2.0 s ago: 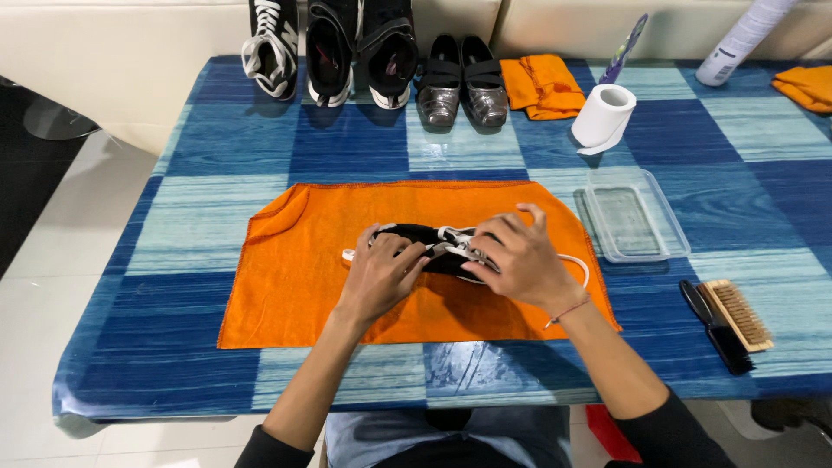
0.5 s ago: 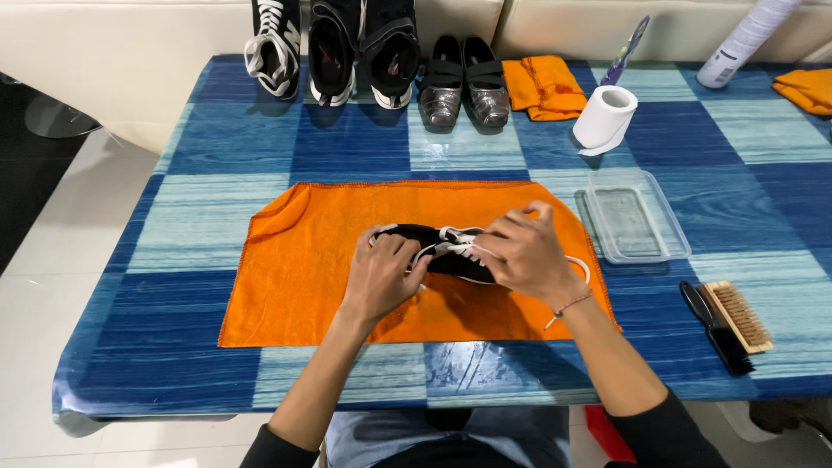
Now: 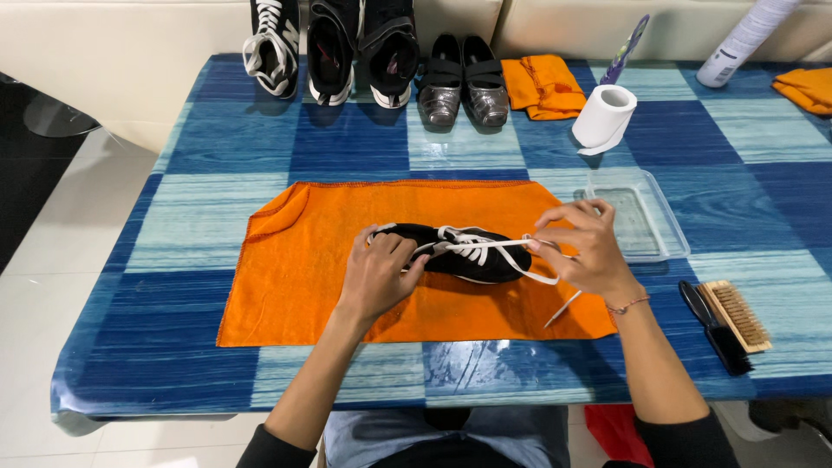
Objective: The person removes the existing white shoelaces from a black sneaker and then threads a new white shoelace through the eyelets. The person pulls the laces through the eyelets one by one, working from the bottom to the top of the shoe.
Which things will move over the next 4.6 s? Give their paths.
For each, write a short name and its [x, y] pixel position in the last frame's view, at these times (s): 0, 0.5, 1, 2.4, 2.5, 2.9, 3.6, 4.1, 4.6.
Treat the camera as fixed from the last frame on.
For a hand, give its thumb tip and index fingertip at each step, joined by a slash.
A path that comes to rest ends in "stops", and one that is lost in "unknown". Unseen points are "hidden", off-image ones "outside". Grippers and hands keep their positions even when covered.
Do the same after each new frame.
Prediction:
white shoelace: [494, 247] [477, 268] [486, 276] [505, 267] [493, 263] [472, 259] stops
left hand: [425, 254]/[413, 250] [424, 254]/[416, 247] [424, 253]/[415, 247] [427, 259]/[424, 246] [427, 263]/[423, 245] [423, 256]/[421, 246] [428, 225]/[436, 210] [425, 220]/[437, 204] [481, 319]/[436, 259]
right hand: [533, 244]/[534, 244] [474, 268]/[482, 243] [453, 259]/[458, 254] [533, 273]/[538, 268] [520, 284]/[524, 272] [477, 271]/[480, 233] [445, 313]/[477, 260] [425, 308]/[464, 260] [482, 219]/[451, 196]

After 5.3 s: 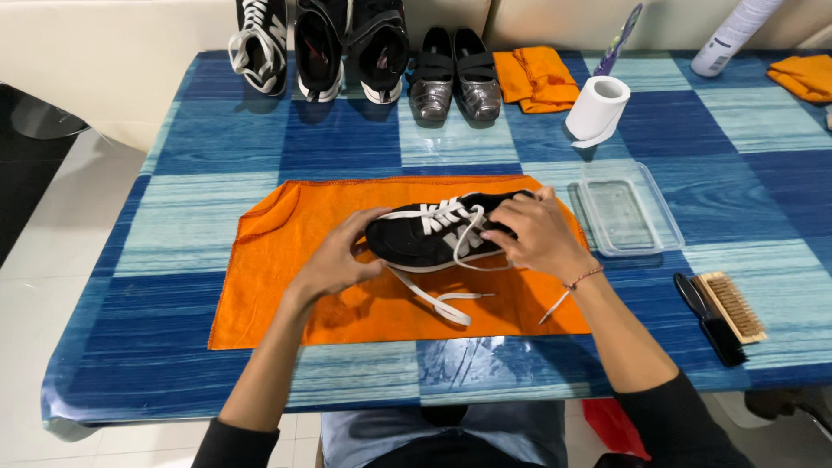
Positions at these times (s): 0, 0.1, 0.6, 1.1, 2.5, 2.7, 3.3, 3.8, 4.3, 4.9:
white shoelace: [443, 234] [443, 234] [446, 255] [446, 258] [454, 252] [454, 252] [456, 249] [429, 230] [456, 241] [444, 234]
left hand: [384, 268]/[388, 206] [378, 266]/[388, 208] [425, 247]/[438, 231] [440, 235]/[440, 232] [445, 248]/[440, 231] [442, 239]/[444, 234] [445, 238]/[442, 232] [400, 231]/[403, 229] [442, 238]/[441, 229] [432, 240]/[431, 238]
right hand: [484, 232]/[497, 227] [479, 240]/[488, 233] [466, 245]/[474, 239] [460, 238]/[470, 236] [465, 238]/[469, 237] [464, 236]/[467, 234] [471, 238]/[470, 232] [473, 235]/[472, 228] [466, 253]/[480, 238] [478, 243]/[482, 245]

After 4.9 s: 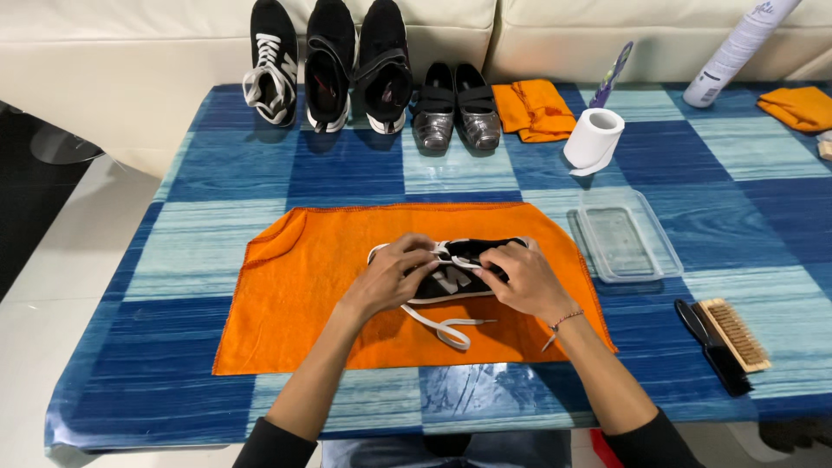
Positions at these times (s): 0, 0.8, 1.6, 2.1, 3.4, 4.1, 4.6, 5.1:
white shoelace: [447, 261] [438, 264] [452, 269] [466, 271] [444, 267] [467, 268] [438, 268] [459, 299]
left hand: [435, 266]/[434, 264] [423, 277]/[422, 253] [438, 269]/[435, 269] [447, 267]/[445, 261] [422, 274]/[408, 280] [447, 273]/[437, 268] [388, 271]/[385, 273] [457, 266]/[445, 265]
right hand: [481, 269]/[485, 271] [486, 271]/[492, 275] [482, 279]/[490, 273] [491, 290]/[490, 275] [493, 272]/[491, 270] [493, 272]/[491, 270] [494, 272]/[493, 270] [484, 270]/[487, 270]

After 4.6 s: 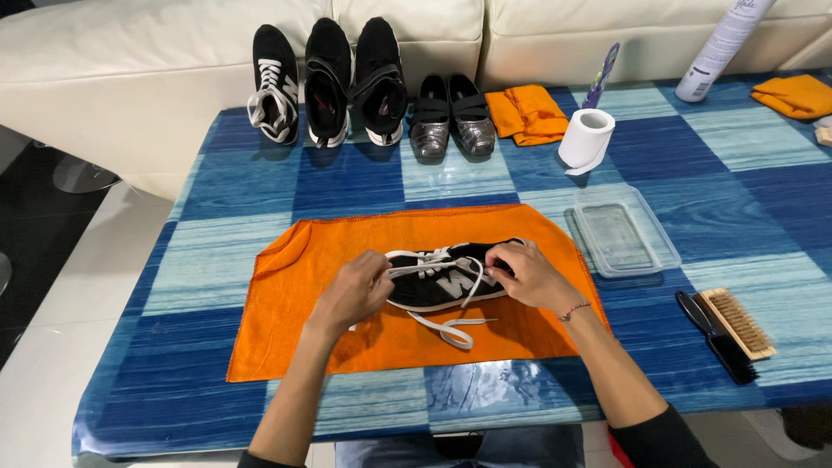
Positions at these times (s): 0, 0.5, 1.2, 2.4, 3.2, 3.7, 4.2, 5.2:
white shoelace: [430, 266] [452, 297] [439, 308] [431, 275] [398, 278] [430, 276] stops
left hand: [389, 276]/[386, 278] [455, 267]/[444, 268] [447, 271]/[436, 277] [434, 287]/[418, 293] [366, 277]/[372, 261] [426, 307]/[407, 278] [472, 334]/[441, 318] [412, 217]/[405, 212]
right hand: [492, 272]/[491, 270] [483, 270]/[485, 270] [479, 269]/[481, 260] [471, 264]/[476, 267] [474, 270]/[480, 268] [485, 254]/[483, 240] [474, 241]/[456, 224] [486, 344]/[480, 270]

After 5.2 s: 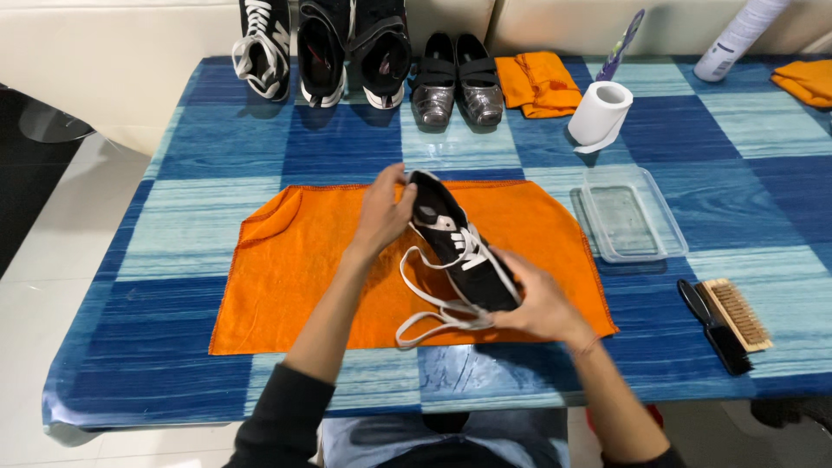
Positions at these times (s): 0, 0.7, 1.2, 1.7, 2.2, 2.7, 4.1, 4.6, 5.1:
white shoelace: [455, 266] [455, 266] [459, 277] [467, 274] [469, 275] [464, 276] [488, 264] [494, 252] [465, 284]
left hand: [414, 188]/[407, 182] [390, 232]/[375, 215] [452, 256]/[442, 221] [444, 258]/[450, 255] [450, 259]/[450, 253] [448, 241]/[443, 234] [451, 232]/[448, 226] [442, 243]/[443, 235] [451, 241]/[445, 235]
right hand: [486, 326]/[483, 248] [522, 269]/[499, 209] [468, 245]/[455, 233] [485, 241]/[455, 234] [472, 249]/[459, 240] [474, 237]/[464, 238] [504, 281]/[502, 271] [519, 246]/[522, 240] [464, 241]/[466, 244]

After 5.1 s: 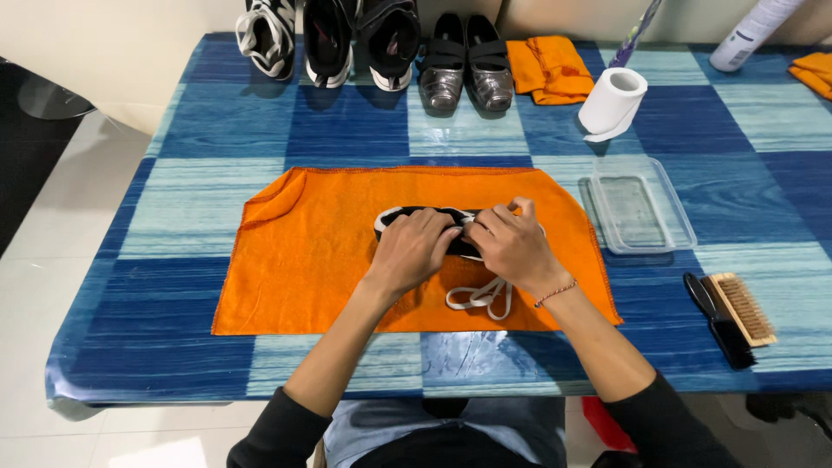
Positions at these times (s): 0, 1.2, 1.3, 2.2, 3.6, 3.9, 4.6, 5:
white shoelace: [478, 273] [481, 269] [481, 267] [479, 269] [497, 246] [480, 250] [499, 244] [481, 233]
right hand: [470, 229]/[472, 232] [475, 240]/[480, 232] [481, 233]/[484, 237] [468, 239]/[477, 244] [510, 262]/[522, 258] [465, 250]/[479, 244] [516, 253]/[522, 257] [467, 244]/[475, 244]

